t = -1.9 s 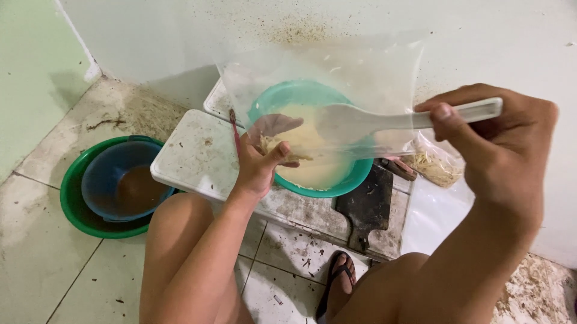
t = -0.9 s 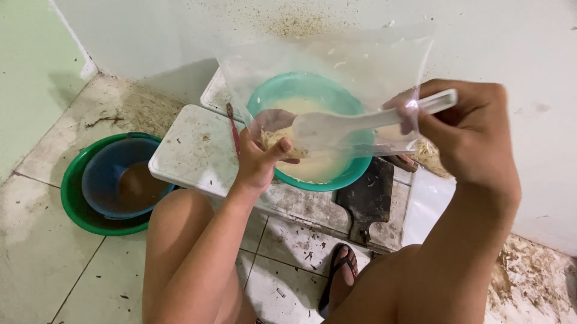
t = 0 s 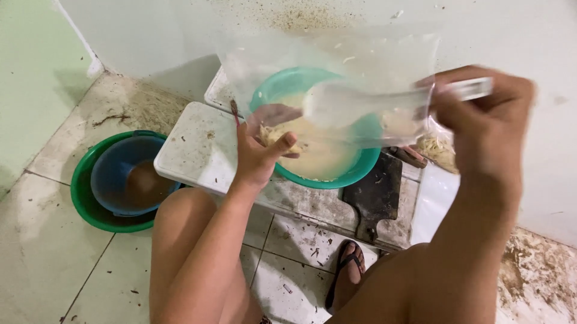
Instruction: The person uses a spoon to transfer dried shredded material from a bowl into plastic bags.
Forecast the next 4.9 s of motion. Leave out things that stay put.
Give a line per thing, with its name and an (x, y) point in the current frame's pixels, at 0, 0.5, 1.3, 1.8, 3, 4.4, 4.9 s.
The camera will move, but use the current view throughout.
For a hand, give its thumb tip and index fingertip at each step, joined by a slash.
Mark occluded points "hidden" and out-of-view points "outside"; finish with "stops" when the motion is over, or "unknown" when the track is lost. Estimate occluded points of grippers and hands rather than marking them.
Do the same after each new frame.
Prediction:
white plastic spoon: (388, 101) (390, 105) (336, 103) (317, 112) (330, 151) (368, 139) (360, 151)
clear plastic bag with shredded food: (325, 90) (259, 72) (241, 71) (246, 72) (263, 69) (274, 64) (272, 66)
left hand: (293, 136)/(289, 110) (261, 107)/(248, 93) (238, 97)/(238, 88) (244, 98)/(243, 88) (255, 105)/(251, 91) (261, 105)/(257, 97) (254, 101)/(255, 95)
right hand: (432, 95)/(426, 84) (412, 110)/(408, 110) (363, 113)/(346, 102) (344, 121)/(325, 115) (361, 151)/(345, 153) (389, 132)/(385, 133) (376, 144)/(375, 144)

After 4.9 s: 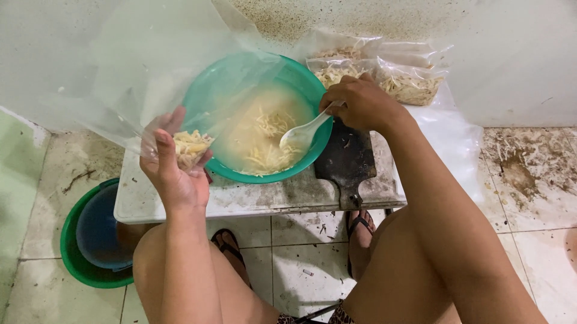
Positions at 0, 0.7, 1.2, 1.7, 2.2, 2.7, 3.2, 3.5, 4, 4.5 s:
white plastic spoon: (312, 126) (301, 140) (294, 137) (286, 139) (291, 127) (305, 103) (324, 84) (315, 78) (306, 78) (356, 30)
clear plastic bag with shredded food: (162, 83) (164, 86) (164, 90) (162, 89) (161, 83) (154, 81) (162, 80) (162, 77) (161, 81) (177, 83)
left hand: (153, 130)/(166, 118) (155, 131)/(165, 119) (158, 129)/(167, 119) (155, 129)/(165, 117) (150, 130)/(161, 118) (144, 130)/(156, 118) (159, 129)/(164, 118) (161, 128)/(165, 118) (159, 130)/(162, 118) (172, 129)/(175, 121)
right hand: (325, 113)/(324, 113) (311, 126)/(318, 128) (307, 114)/(301, 118) (295, 116)/(294, 124) (311, 110)/(309, 114) (334, 85)/(328, 88) (353, 41)/(343, 61) (346, 28)/(335, 51) (333, 24)/(323, 51) outside/(402, 5)

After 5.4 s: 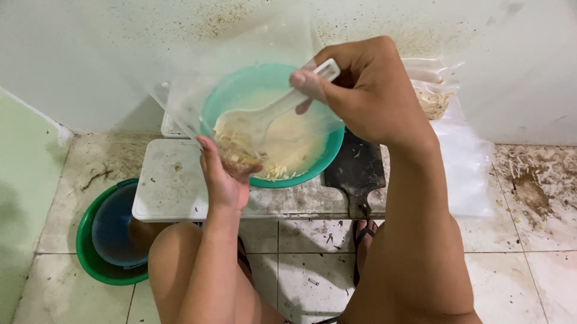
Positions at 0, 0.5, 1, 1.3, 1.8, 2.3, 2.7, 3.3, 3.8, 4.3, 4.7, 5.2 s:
white plastic spoon: (270, 112) (269, 118) (301, 106) (283, 119) (280, 112) (283, 105) (273, 122) (281, 116) (286, 123) (373, 58) (326, 119) (323, 120)
clear plastic bag with shredded food: (251, 97) (246, 94) (244, 96) (249, 99) (248, 96) (248, 97) (246, 98) (246, 97) (246, 98) (155, 89) (167, 87) (174, 92)
left hand: (200, 140)/(224, 123) (198, 141)/(232, 123) (194, 142)/(235, 127) (203, 142)/(233, 126) (200, 140)/(231, 128) (201, 141)/(231, 136) (202, 143)/(236, 133) (198, 138)/(236, 145) (196, 141)/(239, 136) (144, 139)/(177, 118) (152, 130)/(177, 128) (158, 127)/(173, 136)
right hand: (292, 75)/(299, 96) (285, 98)/(293, 103) (317, 70)/(326, 84) (292, 85)/(305, 112) (291, 74)/(299, 97) (302, 64)/(308, 91) (284, 98)/(292, 111) (294, 87)/(303, 105) (301, 90)/(311, 114) (423, 52)/(426, 60) (351, 100)/(351, 106) (341, 105)/(342, 106)

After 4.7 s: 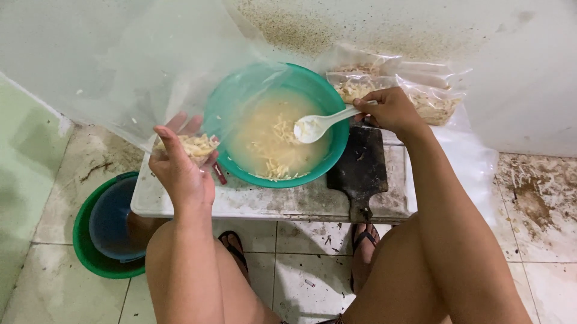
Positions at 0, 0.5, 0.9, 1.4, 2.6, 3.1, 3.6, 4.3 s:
white plastic spoon: (330, 120) (328, 121) (332, 105) (307, 112) (297, 155) (296, 147) (304, 136) (304, 146)
clear plastic bag with shredded food: (171, 81) (178, 86) (172, 82) (161, 67) (175, 88) (177, 99) (159, 101) (162, 105)
left hand: (154, 124)/(179, 123) (161, 121)/(176, 131) (157, 129)/(182, 119) (156, 133)/(186, 116) (162, 141)/(194, 126) (167, 150)/(197, 136) (151, 162)/(184, 143) (155, 152)/(186, 141)
right hand: (356, 102)/(356, 108) (347, 106)/(347, 107) (343, 105)/(344, 102) (336, 124)/(325, 126) (320, 154)/(318, 158) (328, 137)/(318, 142) (339, 128)/(326, 127) (334, 127)/(324, 137)

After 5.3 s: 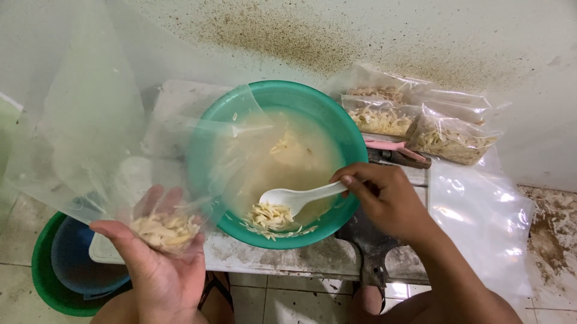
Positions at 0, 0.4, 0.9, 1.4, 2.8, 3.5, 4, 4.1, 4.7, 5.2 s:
white plastic spoon: (307, 195) (303, 197) (311, 188) (336, 176) (310, 209) (304, 190) (320, 180) (313, 190) (306, 202) (322, 181)
clear plastic bag with shredded food: (124, 144) (123, 143) (123, 144) (123, 144) (136, 147) (131, 139) stops
right hand: (344, 177)/(333, 182) (340, 174)/(329, 186) (354, 166)/(342, 183) (384, 153)/(371, 165) (351, 191)/(338, 197) (345, 169)/(332, 184) (364, 159)/(350, 171) (354, 166)/(341, 179) (342, 180)/(331, 189) (367, 158)/(353, 170)

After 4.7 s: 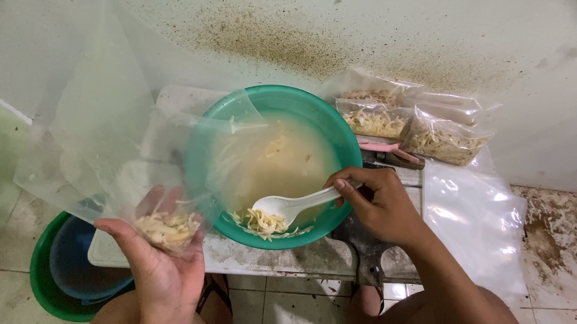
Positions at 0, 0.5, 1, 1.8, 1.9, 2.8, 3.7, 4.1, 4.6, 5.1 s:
white plastic spoon: (301, 202) (316, 181) (334, 162) (405, 118) (421, 112) (307, 192) (270, 238) (265, 237) (264, 238) (285, 252)
clear plastic bag with shredded food: (128, 144) (126, 145) (129, 145) (214, 154) (240, 164) (264, 158) (255, 157) (249, 157) (242, 157) (234, 159)
left hand: (103, 229)/(164, 186) (99, 230)/(163, 188) (100, 229)/(164, 189) (154, 199)/(202, 188) (175, 195)/(222, 192) (160, 221)/(216, 171) (172, 214)/(233, 181) (176, 212)/(230, 199) (163, 215)/(209, 182) (142, 227)/(221, 184)
right hand: (335, 180)/(325, 189) (360, 158)/(347, 170) (386, 147)/(371, 154) (472, 128)/(460, 126) (492, 125)/(477, 121) (367, 151)/(360, 163) (342, 210)/(335, 203) (356, 197)/(342, 201) (333, 204)/(325, 205) (357, 234)/(358, 224)

